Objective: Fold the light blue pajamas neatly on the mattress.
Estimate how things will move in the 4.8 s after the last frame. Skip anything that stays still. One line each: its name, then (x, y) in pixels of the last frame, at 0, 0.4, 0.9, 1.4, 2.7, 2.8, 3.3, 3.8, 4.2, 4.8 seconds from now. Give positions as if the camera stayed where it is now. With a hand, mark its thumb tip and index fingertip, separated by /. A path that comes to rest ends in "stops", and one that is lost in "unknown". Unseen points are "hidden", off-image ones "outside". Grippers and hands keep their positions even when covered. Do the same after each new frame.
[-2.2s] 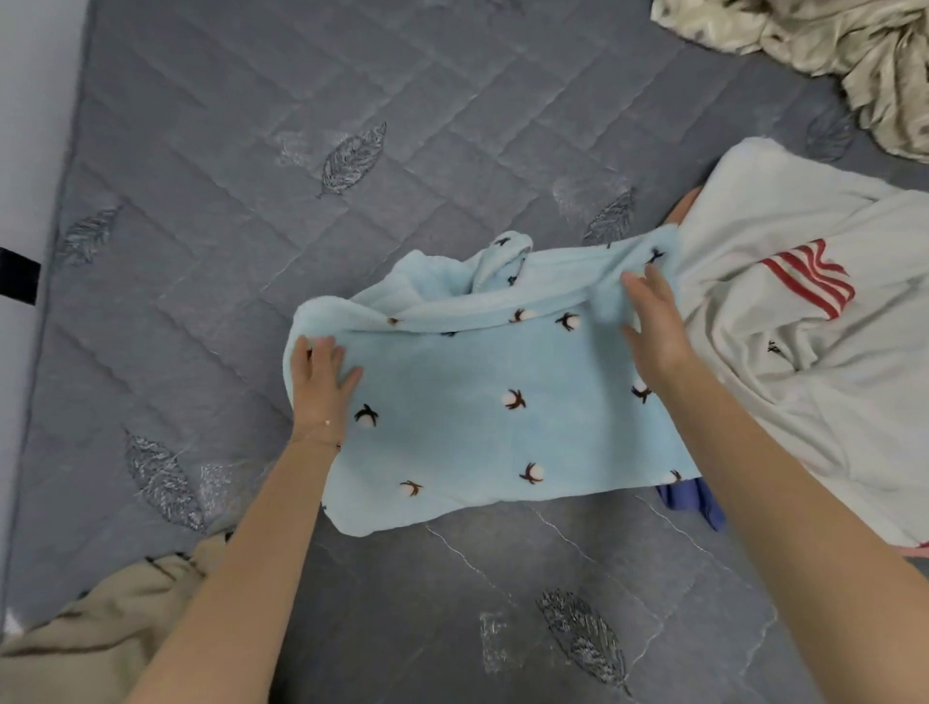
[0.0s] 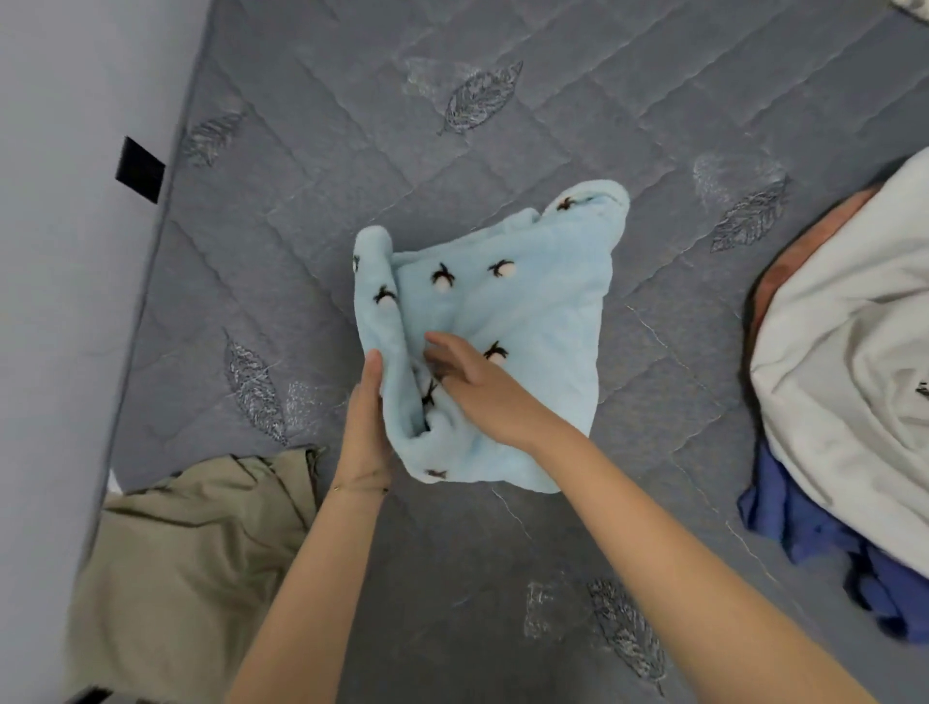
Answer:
light blue fleece pajamas: (491, 345) (497, 351) (496, 347) (487, 350) (496, 410) (491, 407) (493, 459) (375, 512) (201, 566) (241, 570)
left hand: (379, 349)/(415, 362) (422, 396)/(406, 347) (399, 374)/(386, 340) (450, 412)/(409, 355) (379, 406)/(366, 408) (381, 425)/(374, 422) (386, 510)/(365, 461) (125, 646)/(154, 567) outside (17, 645)/outside
right hand: (442, 379)/(422, 337) (491, 348)/(503, 308) (477, 339)/(508, 283) (467, 353)/(480, 299) (558, 412)/(594, 363) (548, 410)/(594, 351) (567, 476)/(551, 455) (414, 567)/(405, 563) (171, 675)/(179, 647) (225, 640)/(302, 588)

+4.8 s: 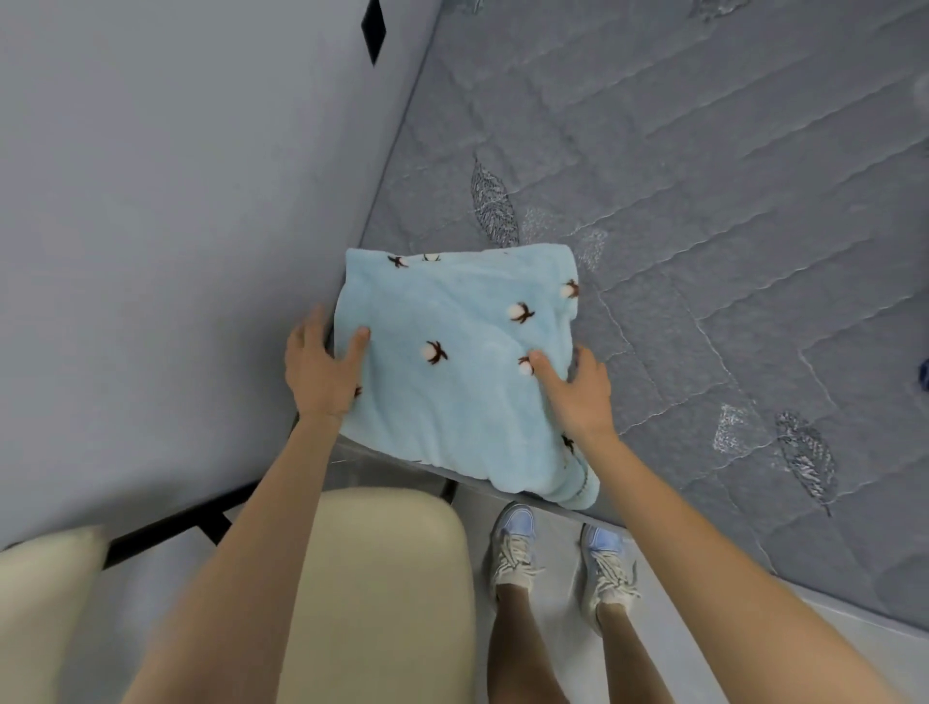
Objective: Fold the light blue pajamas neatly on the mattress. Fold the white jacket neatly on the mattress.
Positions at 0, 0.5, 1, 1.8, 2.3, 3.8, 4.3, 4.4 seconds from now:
light blue fleece pajamas: (457, 366) (443, 351) stops
left hand: (367, 330)/(333, 317) (694, 306)/(668, 213) outside outside outside outside unknown
right hand: (531, 353)/(563, 349) (854, 392)/(920, 311) outside outside outside unknown

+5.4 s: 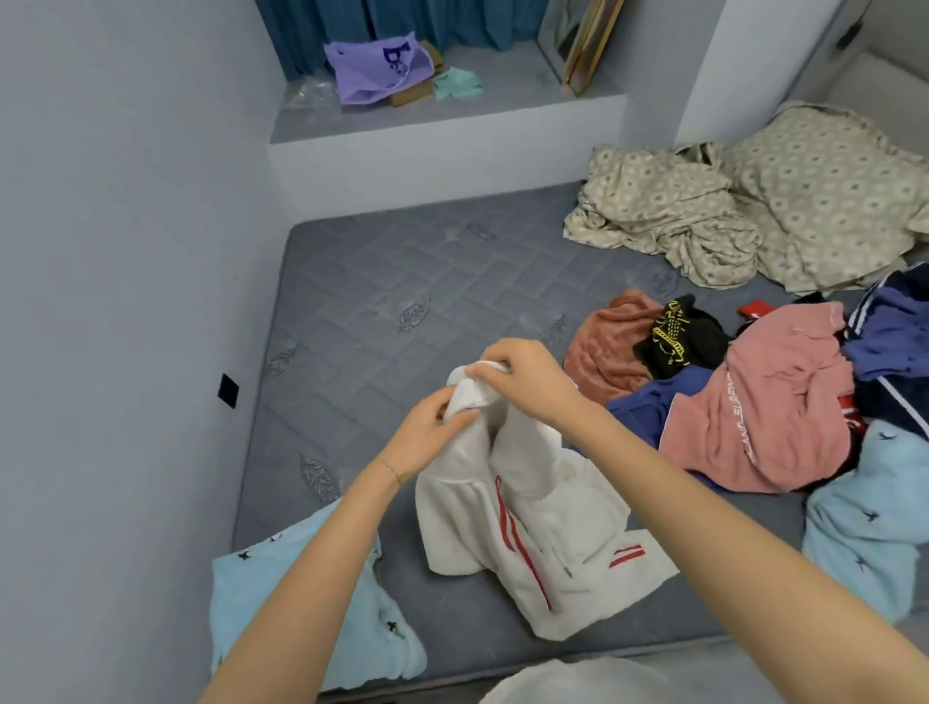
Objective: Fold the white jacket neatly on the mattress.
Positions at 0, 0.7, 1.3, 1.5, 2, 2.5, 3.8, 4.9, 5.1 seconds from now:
white jacket with red stripes: (523, 508) (506, 437) (518, 456) (525, 462) (544, 478) (502, 419) (541, 434) (516, 435) (531, 425)
left hand: (477, 407)/(482, 400) (427, 279)/(436, 306) (473, 339)/(472, 331) (475, 330)/(475, 334) (483, 331)/(495, 342) (373, 229)/(391, 229) (484, 369)/(513, 383) (438, 328)/(430, 346) (421, 311)/(415, 327)
right hand: (470, 366)/(492, 387) (492, 315)/(494, 327) (466, 233)/(471, 242) (524, 214)/(501, 227) (543, 388)/(556, 382) (514, 369)/(511, 366) (559, 266)/(546, 294) (600, 318)/(605, 338) (672, 289)/(670, 308)

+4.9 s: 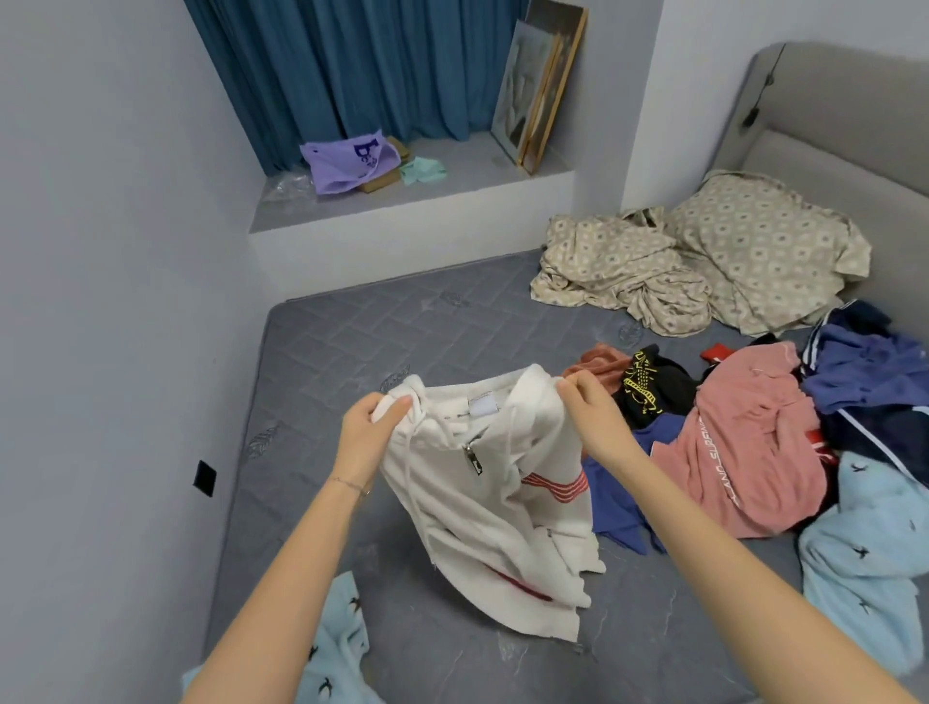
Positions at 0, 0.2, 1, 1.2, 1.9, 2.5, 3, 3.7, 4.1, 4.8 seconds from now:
white jacket with red stripes: (493, 501) (513, 503) outside (582, 631) (518, 527) (523, 550) (550, 517) (581, 494) (600, 473) (585, 468)
left hand: (408, 401)/(401, 419) (385, 389)/(381, 404) (412, 464)/(400, 495) (422, 423)/(401, 446) (442, 425)/(445, 433) (525, 482)/(520, 461) (600, 456)/(602, 440) (622, 433)/(628, 433) (691, 435)/(688, 438) (660, 423)/(659, 421)
right hand: (557, 381)/(563, 399) (609, 353)/(610, 370) (723, 354)/(721, 367) (612, 361)/(609, 366) (541, 407)/(541, 410) (595, 484)/(608, 479) (626, 457)/(619, 459) (677, 470)/(694, 481) (701, 459)/(721, 466) (706, 422)/(707, 435)

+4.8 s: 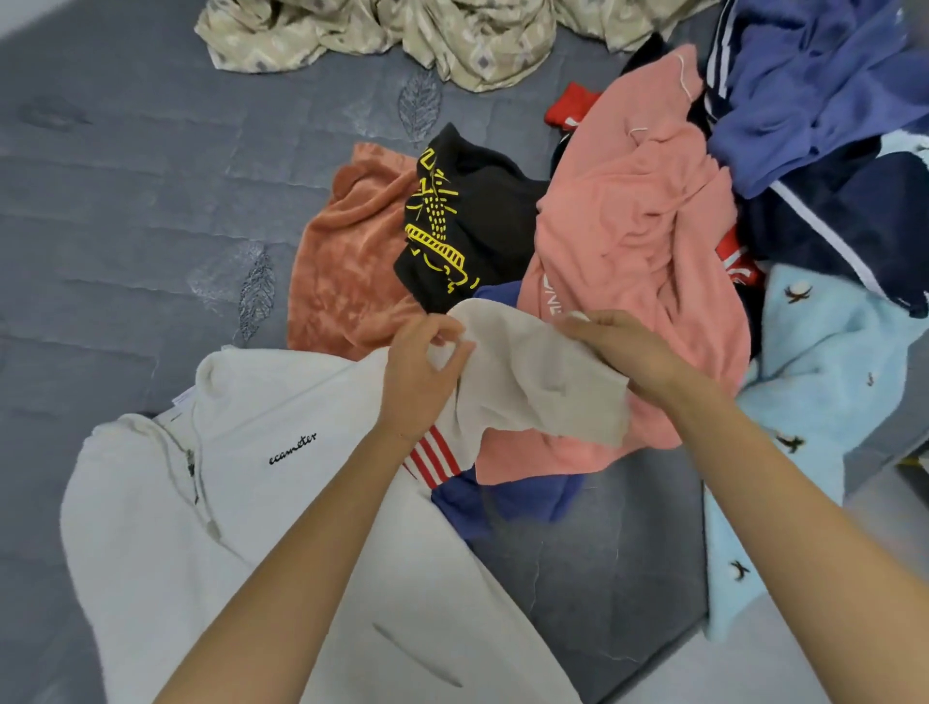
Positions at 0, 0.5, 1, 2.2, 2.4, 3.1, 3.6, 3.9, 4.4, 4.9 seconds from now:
white jacket with red stripes: (298, 552) (263, 604) (259, 612) (263, 620) (236, 642) (174, 678) outside outside outside outside
left hand: (464, 342)/(462, 334) (275, 452)/(262, 439) (97, 538)/(98, 574) (129, 678)/(150, 666) (138, 685)/(142, 700) outside outside outside outside outside
right hand: (551, 320)/(554, 355) (308, 431)/(285, 422) (300, 491)/(294, 447) (84, 619)/(23, 622) (82, 615)/(62, 617) (58, 615)/(50, 617) outside outside outside outside

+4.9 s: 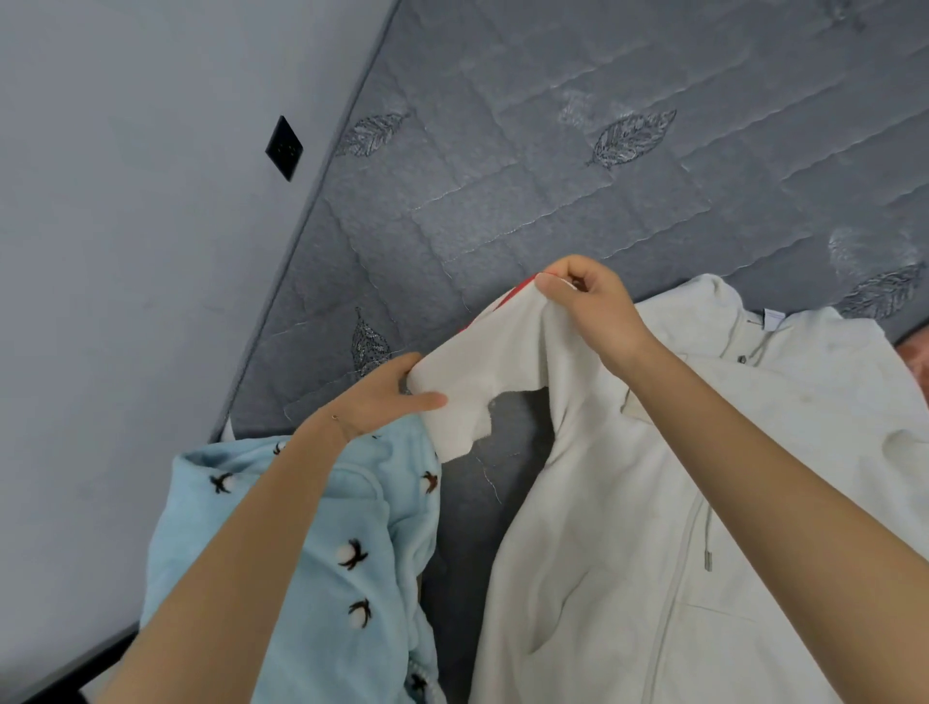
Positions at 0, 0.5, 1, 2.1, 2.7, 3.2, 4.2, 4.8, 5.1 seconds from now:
white jacket with red stripes: (704, 530) (691, 535) (665, 541) (759, 580) (759, 556) (748, 554) (739, 594) (726, 570) (729, 569)
left hand: (446, 398)/(443, 375) (340, 383)/(321, 374) (303, 408)/(269, 397) (612, 334)/(643, 341) (683, 420)/(692, 385) (689, 457)/(706, 412) (625, 628)/(641, 581) outside/(476, 659) outside/(516, 703)
right hand: (537, 280)/(544, 289) (534, 278)/(533, 283) (508, 293)/(506, 295) (648, 332)/(606, 331) (903, 447)/(890, 439) outside outside/(813, 660) outside outside

